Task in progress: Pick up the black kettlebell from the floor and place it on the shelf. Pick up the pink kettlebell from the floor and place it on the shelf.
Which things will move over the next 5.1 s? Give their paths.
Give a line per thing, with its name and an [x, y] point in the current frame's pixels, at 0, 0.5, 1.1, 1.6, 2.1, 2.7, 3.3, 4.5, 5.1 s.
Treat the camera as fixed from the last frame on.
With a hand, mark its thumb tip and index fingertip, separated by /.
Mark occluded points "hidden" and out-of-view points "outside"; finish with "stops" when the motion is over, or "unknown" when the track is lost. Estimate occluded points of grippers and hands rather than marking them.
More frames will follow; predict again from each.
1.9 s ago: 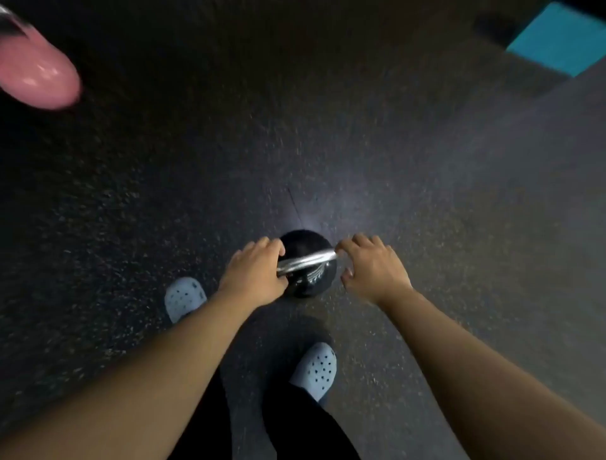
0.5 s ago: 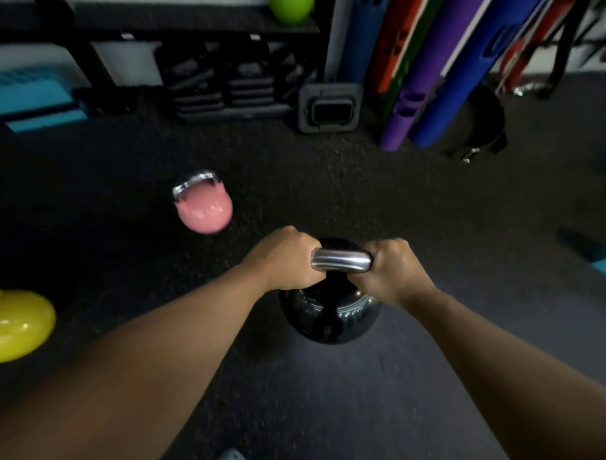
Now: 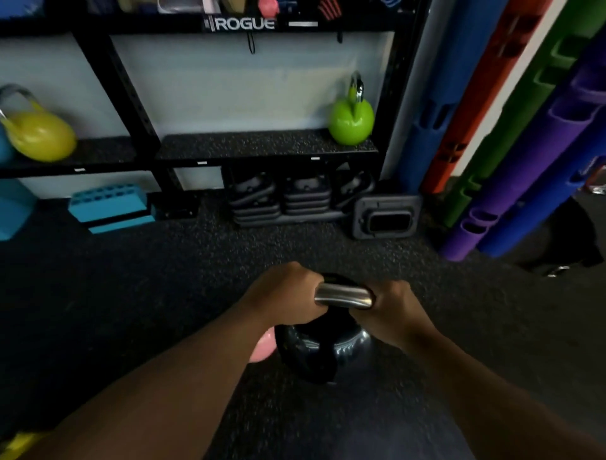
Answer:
black kettlebell: [325, 334] [289, 181] [300, 136] [305, 126] [302, 124] stops
pink kettlebell: [263, 345] [263, 345] [263, 345] [263, 345] [263, 345] [263, 345] [256, 333] [203, 174] [199, 114]
left hand: [321, 294]/[313, 291] [277, 151]/[270, 153] [289, 112]/[288, 109] [297, 97]/[295, 93] [290, 101]/[286, 82] [208, 164]/[207, 156] [243, 340]/[240, 319] [192, 149]/[189, 152] [190, 101]/[189, 99]
right hand: [354, 301]/[347, 294] [293, 147]/[292, 141] [308, 110]/[305, 106] [313, 97]/[313, 95] [309, 96]/[305, 79] [233, 146]/[226, 138] [262, 299]/[253, 301] [208, 152]/[214, 152] [203, 101]/[204, 100]

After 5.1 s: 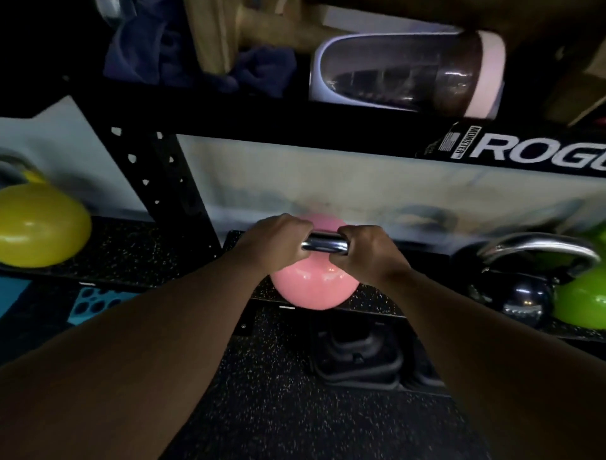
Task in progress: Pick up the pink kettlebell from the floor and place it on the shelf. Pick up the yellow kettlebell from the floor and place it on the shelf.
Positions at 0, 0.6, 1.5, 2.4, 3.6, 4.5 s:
pink kettlebell: [315, 268] [317, 250] stops
yellow kettlebell: outside outside outside outside outside [84, 250]
left hand: [305, 248]/[302, 240] [313, 211]/[311, 202] [184, 288]/[185, 252] unknown
right hand: [335, 254]/[333, 244] [337, 213]/[338, 206] [236, 252]/[224, 227] outside outside [40, 228]/[50, 227]

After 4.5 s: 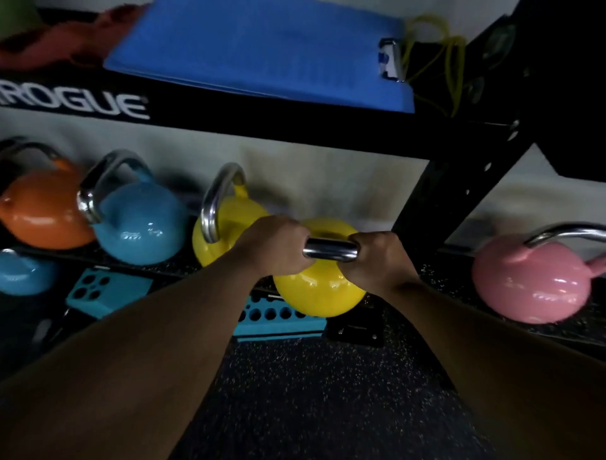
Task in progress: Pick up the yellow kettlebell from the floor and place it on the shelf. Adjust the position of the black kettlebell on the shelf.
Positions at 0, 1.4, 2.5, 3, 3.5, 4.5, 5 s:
yellow kettlebell: [320, 270] [334, 257] hidden hidden hidden hidden hidden
left hand: [312, 256]/[301, 254] [328, 239]/[337, 194] outside outside outside outside outside
right hand: [347, 257]/[348, 255] [370, 239]/[379, 204] outside outside outside outside outside

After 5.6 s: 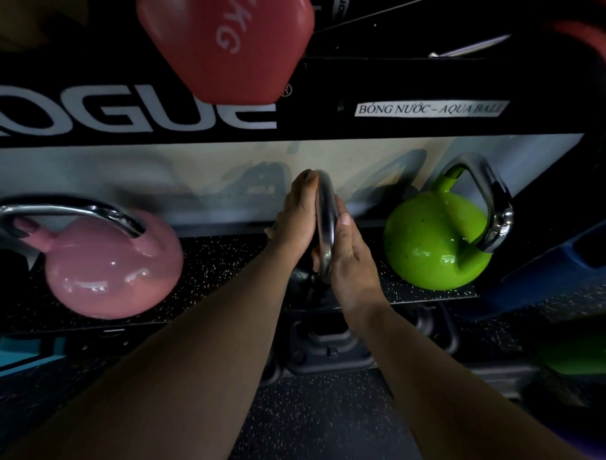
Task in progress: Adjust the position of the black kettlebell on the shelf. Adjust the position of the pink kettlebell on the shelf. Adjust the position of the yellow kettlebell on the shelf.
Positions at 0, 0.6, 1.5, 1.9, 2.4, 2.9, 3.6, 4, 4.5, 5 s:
black kettlebell: [312, 264] [306, 247] [306, 247] [306, 247] [306, 247] [306, 247] [306, 247] [306, 247] hidden hidden
left hand: [314, 172]/[322, 189] [262, 230]/[260, 214] [21, 202]/outside [17, 198]/[14, 186] [7, 181]/[32, 165] [22, 178]/[52, 163] [12, 178]/[49, 171] outside outside outside
right hand: [340, 219]/[329, 201] [310, 206]/[314, 170] [35, 209]/[87, 199] [57, 195]/[57, 205] [31, 207]/[43, 192] [11, 217]/[36, 193] [9, 219]/[38, 195] [7, 267]/[5, 247] outside outside

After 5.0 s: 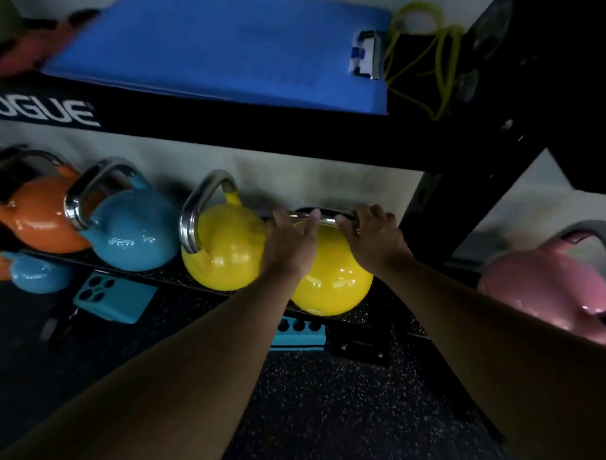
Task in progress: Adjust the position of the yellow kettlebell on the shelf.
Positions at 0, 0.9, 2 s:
left hand: [319, 211]/[288, 204] [311, 194]/[315, 190] [322, 187]/[332, 187]
right hand: [338, 220]/[353, 217] [351, 222]/[333, 219] [338, 223]/[331, 209]

